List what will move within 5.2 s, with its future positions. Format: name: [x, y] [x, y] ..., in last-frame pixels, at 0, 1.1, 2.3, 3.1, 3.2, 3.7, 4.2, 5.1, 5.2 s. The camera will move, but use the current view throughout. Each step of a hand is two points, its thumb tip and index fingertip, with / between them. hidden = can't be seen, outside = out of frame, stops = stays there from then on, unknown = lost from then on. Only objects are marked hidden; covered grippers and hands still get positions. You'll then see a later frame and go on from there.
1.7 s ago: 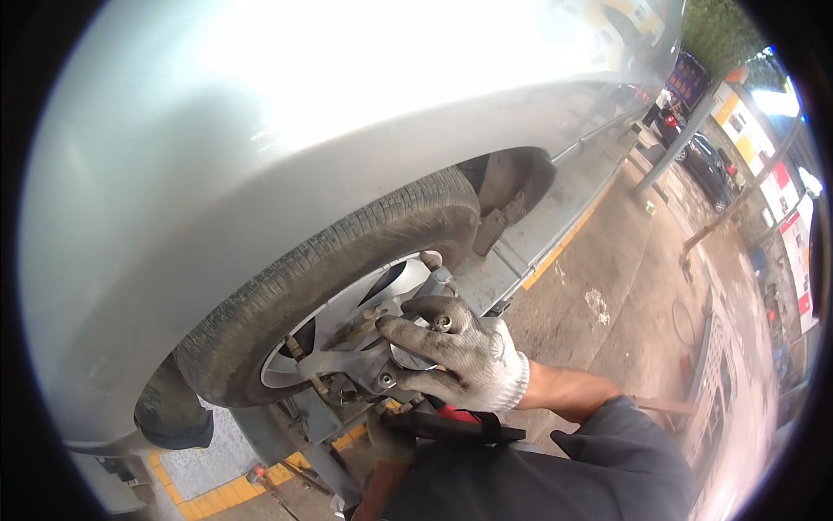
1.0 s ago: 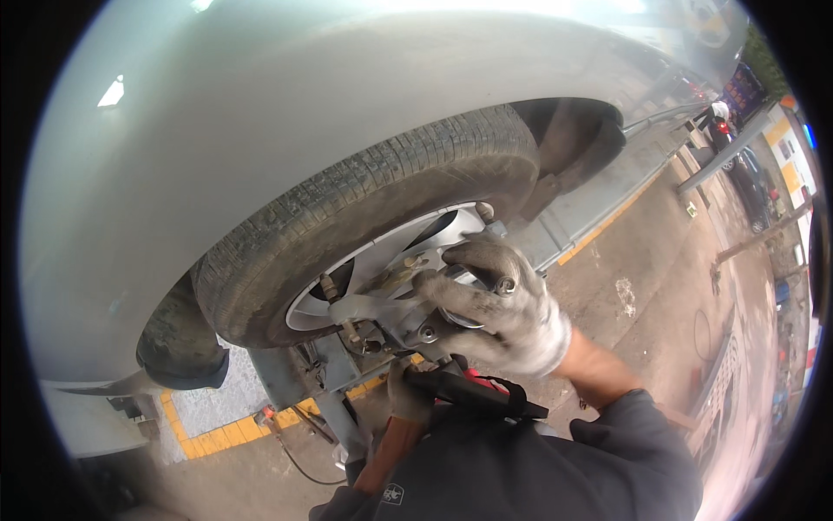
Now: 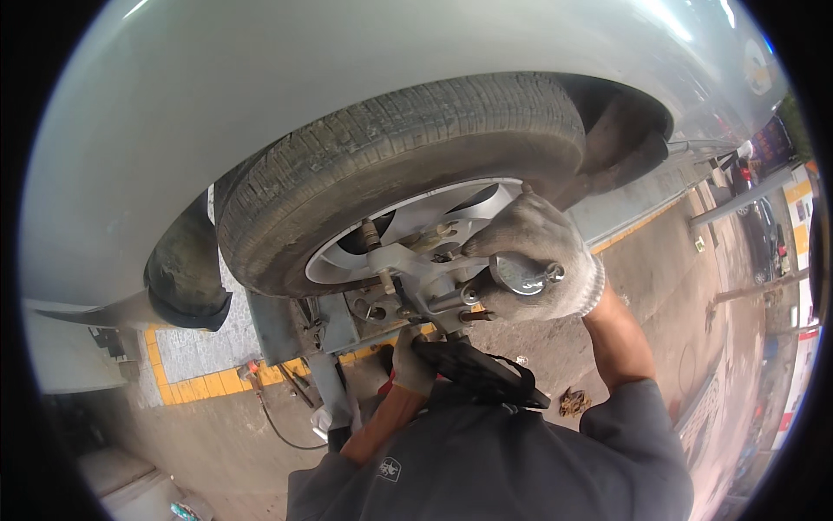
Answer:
metal wheel alignment clamp with black dotted target plate: [440, 297] [444, 293] [442, 290] [454, 299] [445, 289] [425, 276] [408, 281] [405, 283] [401, 283]
left hand: [412, 327]/[415, 335] [419, 324]/[421, 328] [415, 318]/[428, 323] [420, 324]/[367, 299] [410, 308]/[344, 291] [353, 317]/[329, 294] [331, 309]/[307, 293] [334, 300]/[310, 286] [336, 300]/[312, 286]
right hand: [484, 294]/[473, 245] [498, 277]/[499, 226] [503, 257]/[499, 212] [451, 284]/[459, 235] [445, 286]/[448, 239] [433, 286]/[441, 243] [409, 306]/[412, 266] [445, 296]/[436, 241] [428, 300]/[423, 249]

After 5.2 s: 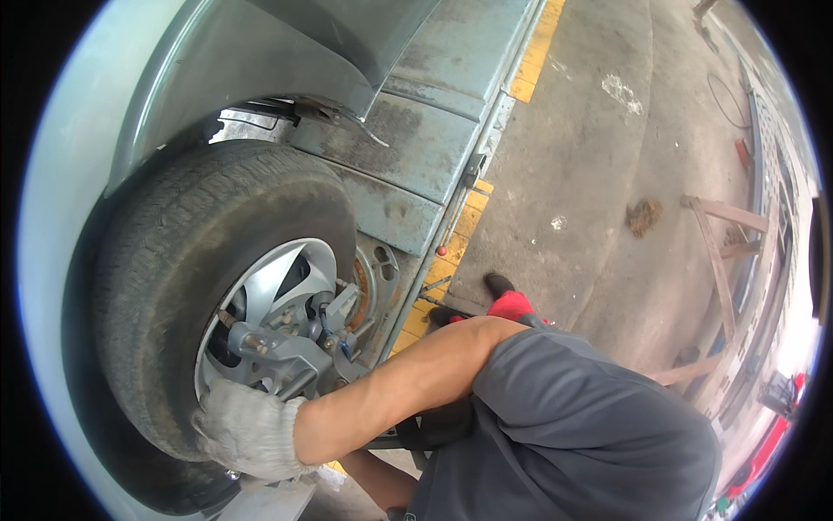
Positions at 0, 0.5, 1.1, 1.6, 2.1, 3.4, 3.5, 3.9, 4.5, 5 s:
metal wheel alignment clamp with black dotted target plate: [305, 369] [300, 355] [298, 366] [304, 353] [301, 360] [309, 382] [311, 378] [314, 375] [296, 379] [290, 377]
left hand: [300, 394]/[289, 389] [305, 394]/[294, 390] [307, 394]/[294, 392] [310, 392]/[294, 388] [311, 391]/[296, 387] [324, 370]/[305, 368] [325, 368]/[305, 366] [320, 365]/[300, 363] [322, 366]/[298, 361] [327, 364]/[307, 359]
right hand: [247, 467]/[225, 438] [272, 449]/[253, 421] [265, 416]/[252, 389] [266, 464]/[239, 433] [254, 458]/[225, 433] [275, 463]/[245, 457] [275, 454]/[245, 447] [281, 440]/[242, 430] [255, 471]/[238, 439] [269, 464]/[219, 437]

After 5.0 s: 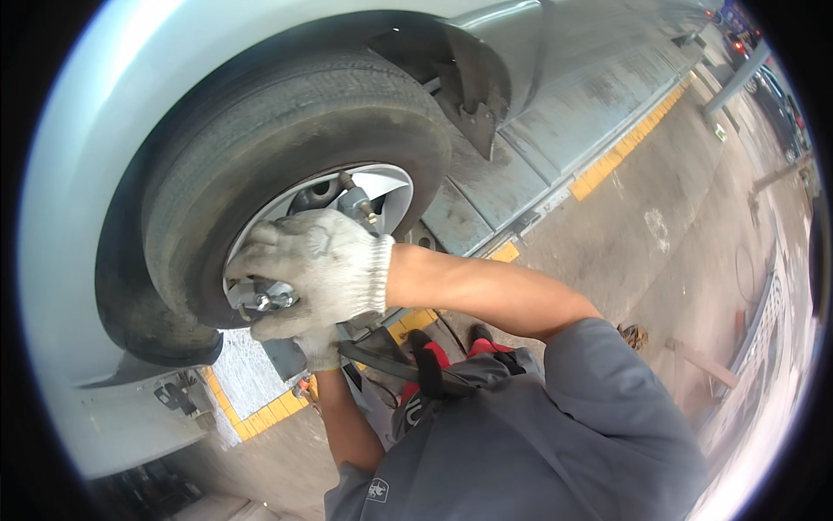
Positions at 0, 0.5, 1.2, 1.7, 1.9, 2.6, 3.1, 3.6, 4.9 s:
metal wheel alignment clamp with black dotted target plate: [312, 284] [333, 291] [365, 262] [345, 267] [347, 267] [333, 269] [329, 275] [343, 280] [363, 288]
left hand: [331, 305]/[312, 292] [355, 301]/[309, 280] [315, 292]/[321, 292] [330, 291]/[328, 280] [330, 293]/[328, 280] [311, 278]/[308, 270] [287, 300]/[279, 284] [291, 296]/[273, 287] [289, 285]/[266, 275]
right hand: [274, 329]/[244, 270] [288, 325]/[251, 251] [422, 236]/[414, 217] [381, 242]/[380, 249] [381, 239]/[377, 250] [387, 235]/[384, 237] [378, 228]/[381, 209] [369, 222]/[365, 223] [380, 202]/[372, 218]

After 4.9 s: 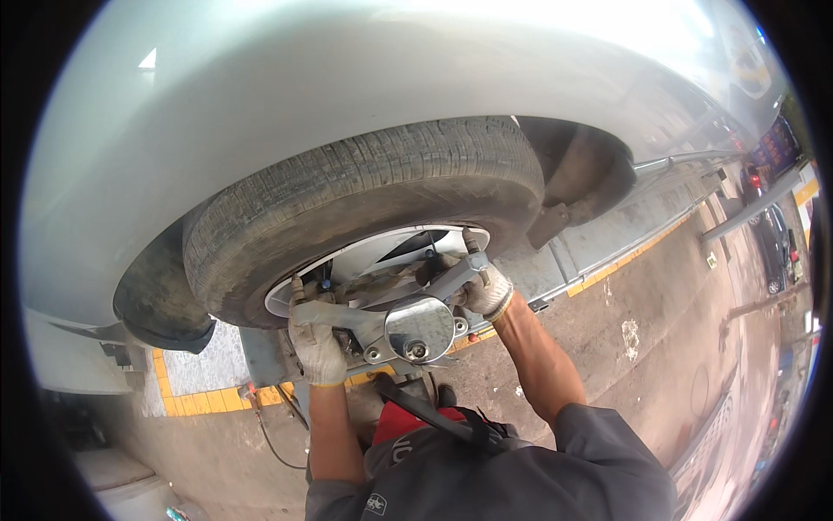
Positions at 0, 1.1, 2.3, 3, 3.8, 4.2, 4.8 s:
metal wheel alignment clamp with black dotted target plate: [404, 332] [392, 328] [393, 325] [390, 313] [392, 315] [397, 312] [399, 307]
left hand: [325, 304]/[296, 282] [317, 302]/[292, 281] [321, 301]/[294, 278] [322, 302]/[295, 276] [323, 295]/[320, 281] [323, 297]/[317, 290] [337, 339]/[322, 324]
right hand: [447, 257]/[429, 267] [450, 263]/[438, 263] [433, 246]/[421, 245] [446, 267]/[441, 263] [468, 299]/[451, 291] [462, 307]/[448, 300] [481, 325]/[491, 277]

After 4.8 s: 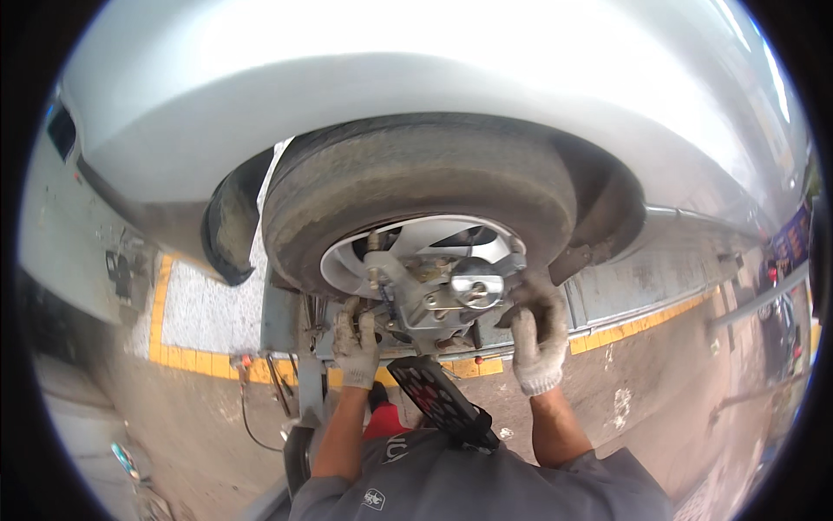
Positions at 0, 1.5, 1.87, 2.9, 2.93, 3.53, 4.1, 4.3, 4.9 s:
metal wheel alignment clamp with black dotted target plate: [429, 302] [442, 315] [444, 314] [451, 313] [448, 313] [430, 306] [426, 314] [427, 313] [420, 311]
left hand: [366, 317]/[355, 300] [408, 369]/[443, 360] [408, 372]/[443, 363] [416, 377]/[447, 372] [414, 377]/[445, 371] [382, 359]/[422, 353] [381, 351]/[418, 357] stops
right hand: [511, 312]/[526, 273] [492, 286]/[507, 251] [489, 290]/[511, 252] [526, 315]/[502, 249] [524, 314]/[498, 250] [499, 312]/[454, 264] [478, 322]/[447, 272] [471, 321]/[464, 260] [471, 314]/[463, 263]

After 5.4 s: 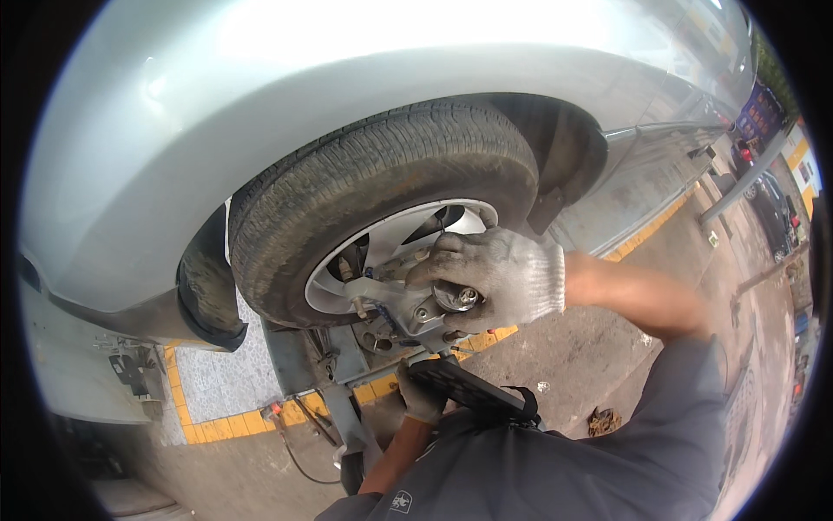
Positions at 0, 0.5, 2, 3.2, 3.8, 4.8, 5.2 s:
left hand: [399, 362]/[427, 356] [358, 358]/[342, 338] [325, 283]/[346, 294] [333, 290]/[353, 293] [344, 284]/[351, 284] [347, 274]/[360, 278] [341, 291]/[354, 284]
right hand: [454, 319]/[415, 277] [446, 326]/[425, 286] [441, 341]/[424, 306] stops

